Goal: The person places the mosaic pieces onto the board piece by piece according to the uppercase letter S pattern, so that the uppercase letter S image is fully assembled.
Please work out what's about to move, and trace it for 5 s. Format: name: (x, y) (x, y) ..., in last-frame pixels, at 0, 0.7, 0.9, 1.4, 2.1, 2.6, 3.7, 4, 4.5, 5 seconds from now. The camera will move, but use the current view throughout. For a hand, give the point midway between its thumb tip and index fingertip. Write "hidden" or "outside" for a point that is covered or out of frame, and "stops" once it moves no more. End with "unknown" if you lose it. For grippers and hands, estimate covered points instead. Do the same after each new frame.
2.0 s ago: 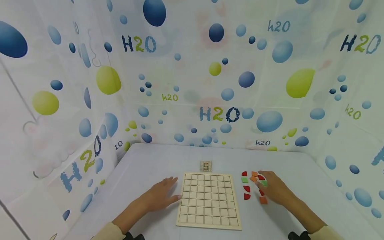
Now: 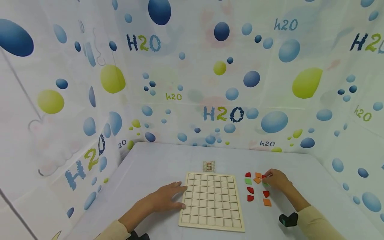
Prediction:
red quarter-circle tile: (265, 177) (266, 176) (265, 176) (258, 173) (233, 178) (220, 183) (217, 182) stops
right hand: (260, 179) (261, 179) (260, 179) (253, 176) (228, 181) (214, 186) (211, 186) (212, 187) (219, 182) (250, 170)

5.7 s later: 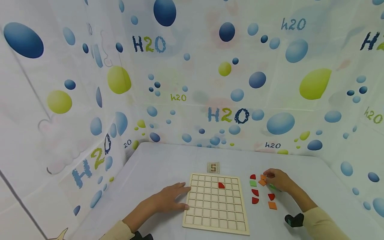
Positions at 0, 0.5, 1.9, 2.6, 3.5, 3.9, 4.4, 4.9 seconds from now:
orange square tile: (263, 177) (263, 176) (252, 173) (220, 179) (214, 184) stops
right hand: (260, 177) (258, 177) (247, 173) (214, 180) (209, 186) (209, 187) (224, 174) (246, 172)

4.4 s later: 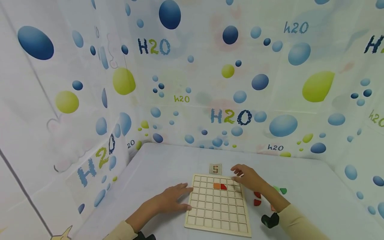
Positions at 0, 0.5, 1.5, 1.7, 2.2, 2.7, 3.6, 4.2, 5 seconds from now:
red quarter-circle tile: (255, 179) (255, 179) (254, 178) (253, 178) (230, 177) (215, 180) (209, 185) (209, 187) (211, 184)
right hand: (227, 175) (248, 174) (250, 179) (247, 179) (225, 178) (210, 181) (205, 188) (204, 189) (239, 176)

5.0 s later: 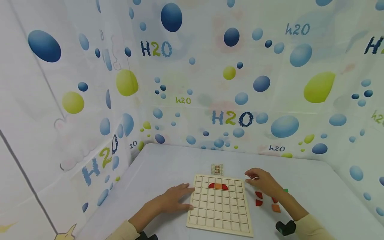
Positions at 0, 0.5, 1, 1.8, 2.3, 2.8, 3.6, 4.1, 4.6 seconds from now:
light green square tile: (256, 186) (256, 185) (255, 185) (248, 184) (230, 185) (214, 189) (210, 192) stops
right hand: (240, 178) (251, 185) (249, 186) (243, 184) (225, 186) (209, 190) (206, 193) (216, 189) (258, 182)

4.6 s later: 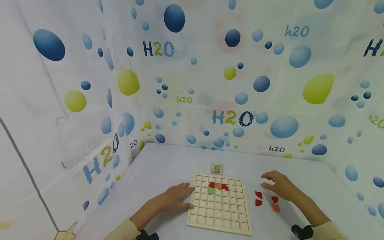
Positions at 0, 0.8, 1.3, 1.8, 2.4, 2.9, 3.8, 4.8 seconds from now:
dark green quarter-circle tile: (285, 191) (286, 192) (286, 197) (286, 197) (273, 193) (250, 189) (214, 197) (210, 195)
right hand: (257, 182) (277, 193) (280, 198) (280, 200) (266, 195) (245, 192) (209, 201) (205, 201)

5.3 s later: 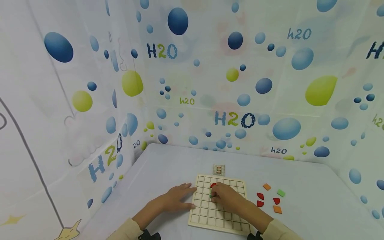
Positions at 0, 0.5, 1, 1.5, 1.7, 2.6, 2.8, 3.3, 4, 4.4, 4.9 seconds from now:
orange square tile: (267, 187) (267, 187) (267, 187) (267, 187) (267, 187) (267, 186) (267, 186) (248, 188) (223, 197) (221, 197) (220, 198)
right hand: (207, 200) (208, 200) (220, 193) (252, 180) (257, 182) (262, 186) (260, 186) (241, 188) (216, 201) stops

